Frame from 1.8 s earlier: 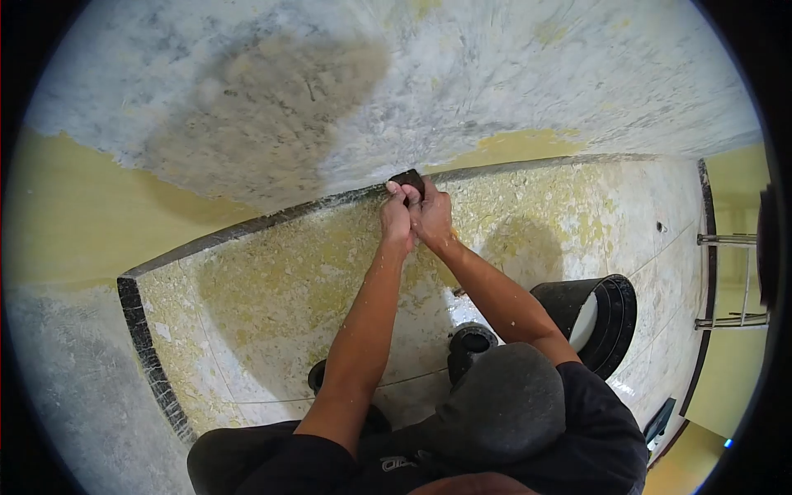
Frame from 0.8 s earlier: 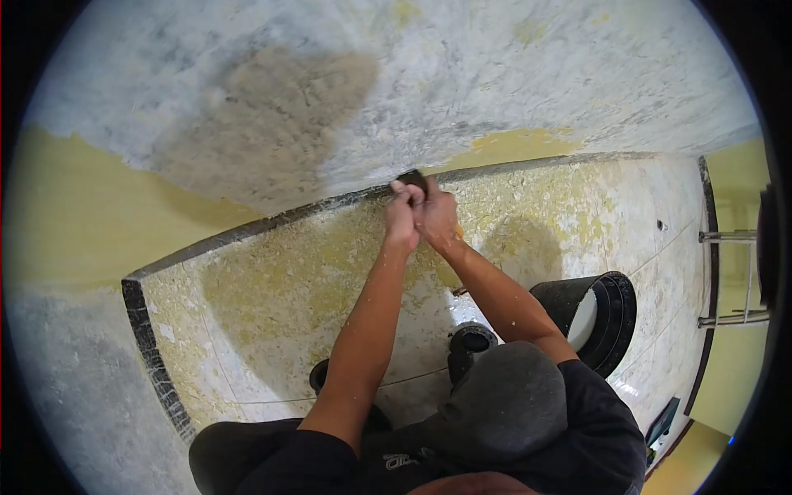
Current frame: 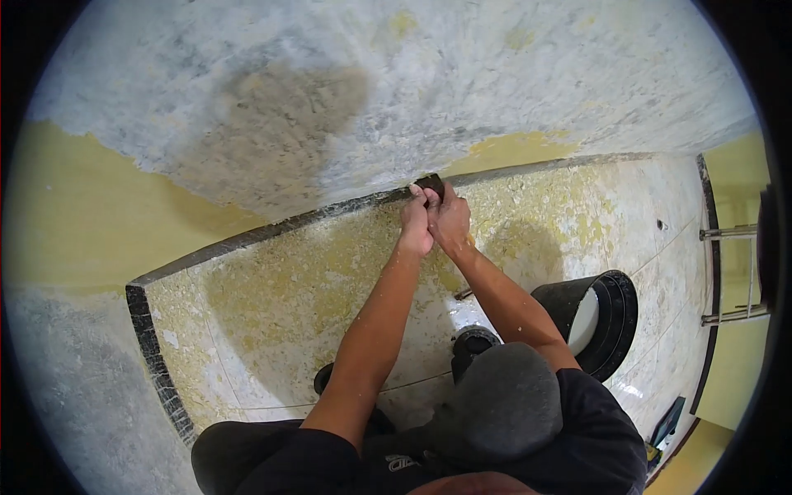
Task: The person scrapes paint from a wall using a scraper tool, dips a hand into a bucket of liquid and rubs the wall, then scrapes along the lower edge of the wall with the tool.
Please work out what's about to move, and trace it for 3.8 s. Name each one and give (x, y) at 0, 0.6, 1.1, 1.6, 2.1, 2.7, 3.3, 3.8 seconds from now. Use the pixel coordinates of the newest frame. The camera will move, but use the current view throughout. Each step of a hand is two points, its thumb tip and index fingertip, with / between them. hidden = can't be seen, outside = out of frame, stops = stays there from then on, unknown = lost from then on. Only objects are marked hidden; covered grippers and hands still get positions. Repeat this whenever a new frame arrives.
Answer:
paint scraper with dark blade: (432, 188) (519, 187) (592, 325) hidden hidden hidden (649, 320) (687, 264)
black plastic bucket: (588, 321) (588, 321) (588, 321) (588, 321) (590, 324) (613, 308) stops
left hand: (417, 192)/(428, 191) (503, 183)/(516, 189) (550, 180)/(580, 141) (515, 211)/(524, 189) (586, 343)/(570, 292) (613, 290)/(618, 261) (505, 162)/(543, 149) (466, 200)/(477, 200)
right hand: (428, 191)/(438, 191) (521, 215)/(522, 189) (599, 342)/(597, 329) (555, 338)/(552, 336) (573, 339)/(572, 337) (609, 311)/(610, 311) (644, 328)/(647, 315) (694, 275)/(694, 269)

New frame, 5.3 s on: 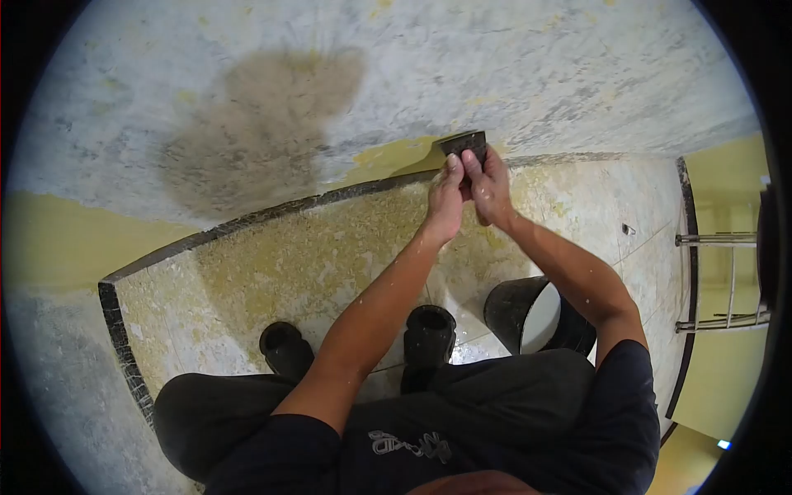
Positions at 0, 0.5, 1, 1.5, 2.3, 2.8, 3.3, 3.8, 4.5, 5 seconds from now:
paint scraper with dark blade: (465, 150) (366, 174) (351, 176) (365, 167) (354, 176) (357, 174) (359, 180) (369, 171) stops
left hand: (451, 158)/(471, 158) (353, 176)/(367, 184) (338, 178)/(330, 192) (355, 172)/(344, 182) (351, 180)/(338, 198) (347, 177)/(339, 200) (355, 185)/(341, 209) (359, 176)/(350, 199) (368, 173)/(356, 194) (364, 186)/(350, 195)
right hand: (467, 153)/(461, 155) (365, 173)/(355, 178) (360, 175)/(344, 174) (368, 169)/(351, 175) (362, 170)/(344, 184) (363, 168)/(346, 180) (365, 174)/(351, 187) (373, 167)/(353, 178) stops

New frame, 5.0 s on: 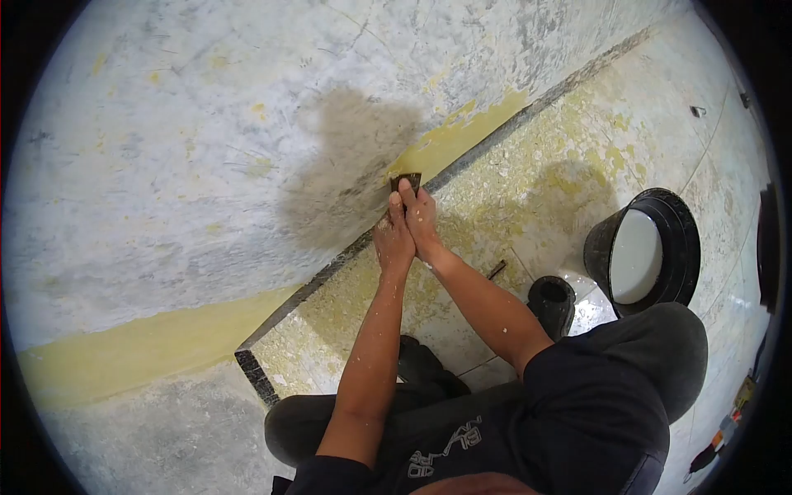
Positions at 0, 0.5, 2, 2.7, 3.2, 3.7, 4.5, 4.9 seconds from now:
paint scraper with dark blade: (405, 186) (400, 185) (386, 209) (377, 223) (386, 207) (378, 222) (394, 203) (377, 224)
left hand: (402, 202)/(402, 210) (391, 192)/(395, 213) (381, 219)/(393, 237) (373, 231)/(373, 250) (388, 210)/(382, 221) (379, 226)/(374, 246) (396, 210)/(388, 220) (377, 230)/(375, 246)
right hand: (403, 183)/(397, 198) (398, 180)/(393, 199) (383, 207)/(379, 217) (382, 218)/(370, 240) (397, 199)/(380, 220) (383, 216)/(374, 236) (403, 193)/(386, 214) (384, 218)/(373, 240)

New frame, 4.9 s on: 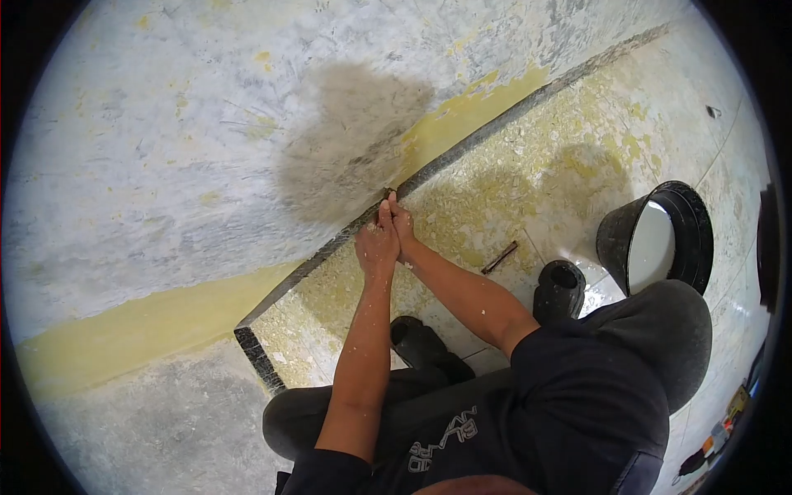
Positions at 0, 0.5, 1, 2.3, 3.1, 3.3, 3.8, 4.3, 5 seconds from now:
paint scraper with dark blade: (386, 197) (394, 190) (396, 190) (393, 194) (393, 193) (387, 197) (396, 180) (411, 173) (401, 187)
left hand: (386, 203)/(382, 221) (395, 198)/(384, 217) (391, 200)/(381, 219) (395, 201)/(383, 221) (393, 201)/(381, 216) (388, 203)/(378, 221) (392, 191)/(384, 203) (408, 184)/(399, 190) (424, 202)/(399, 211)
right hand: (394, 191)/(381, 214) (402, 185)/(390, 207) (403, 186)/(389, 204) (398, 191)/(387, 210) (401, 188)/(387, 208) (394, 192)/(381, 214) (403, 176)/(387, 199) (416, 169)/(401, 184) (406, 170)/(398, 191)

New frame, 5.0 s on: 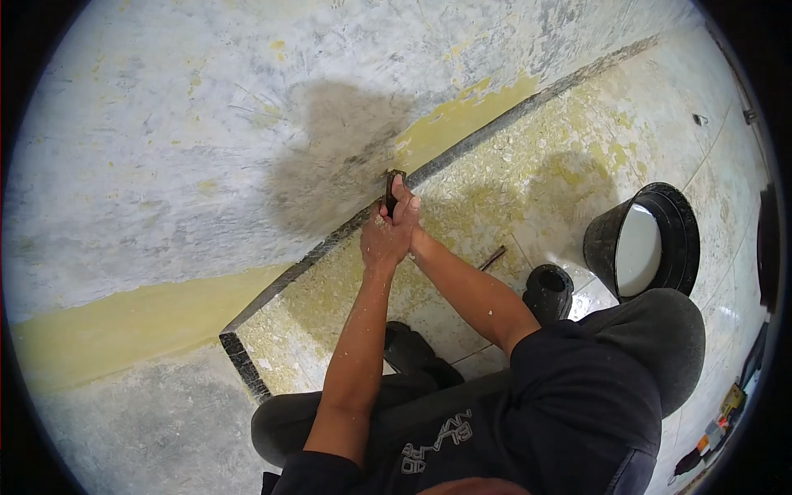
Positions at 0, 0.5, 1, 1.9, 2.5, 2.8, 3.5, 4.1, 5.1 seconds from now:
paint scraper with dark blade: (392, 189) (392, 191) (411, 172) (410, 162) (399, 184) (406, 169) (406, 162) (393, 172) (405, 160)
left hand: (415, 204)/(390, 214) (414, 200)/(387, 214) (435, 188)/(399, 189) (436, 175)/(409, 193) (422, 189)/(400, 205) (429, 181)/(408, 204) (431, 174)/(407, 198) (421, 184)/(391, 208) (426, 177)/(395, 197)
right hand: (398, 173)/(390, 193) (400, 175)/(383, 194) (419, 158)/(403, 178) (419, 149)/(401, 167) (405, 162)/(397, 181) (413, 155)/(400, 173) (413, 148)/(402, 169) (398, 156)/(390, 180) (414, 149)/(398, 169)

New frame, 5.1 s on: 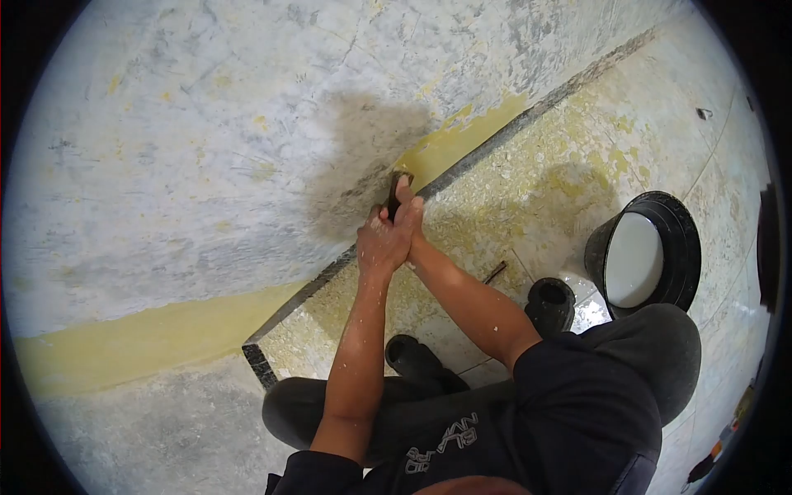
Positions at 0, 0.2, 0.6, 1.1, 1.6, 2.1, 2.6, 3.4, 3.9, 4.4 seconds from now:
paint scraper with dark blade: (397, 189) (373, 211) (379, 217) (380, 208) (385, 209) (383, 211) (388, 201) (396, 189) (403, 187) (408, 184)
left hand: (415, 206)/(391, 223) (379, 223)/(373, 238) (396, 250)/(364, 239) (397, 235)/(371, 238) (400, 233)/(376, 242) (399, 235)/(376, 243) (405, 224)/(382, 236) (413, 216)/(384, 224) (422, 211)/(393, 221) (427, 208)/(397, 219)
right hand: (406, 178)/(393, 197) (377, 209)/(371, 215) (382, 206)/(377, 221) (384, 190)/(376, 213) (389, 194)/(380, 215) (388, 191)/(381, 215) (388, 185)/(384, 206) (397, 171)/(391, 195) (407, 171)/(398, 193) (412, 163)/(400, 187)

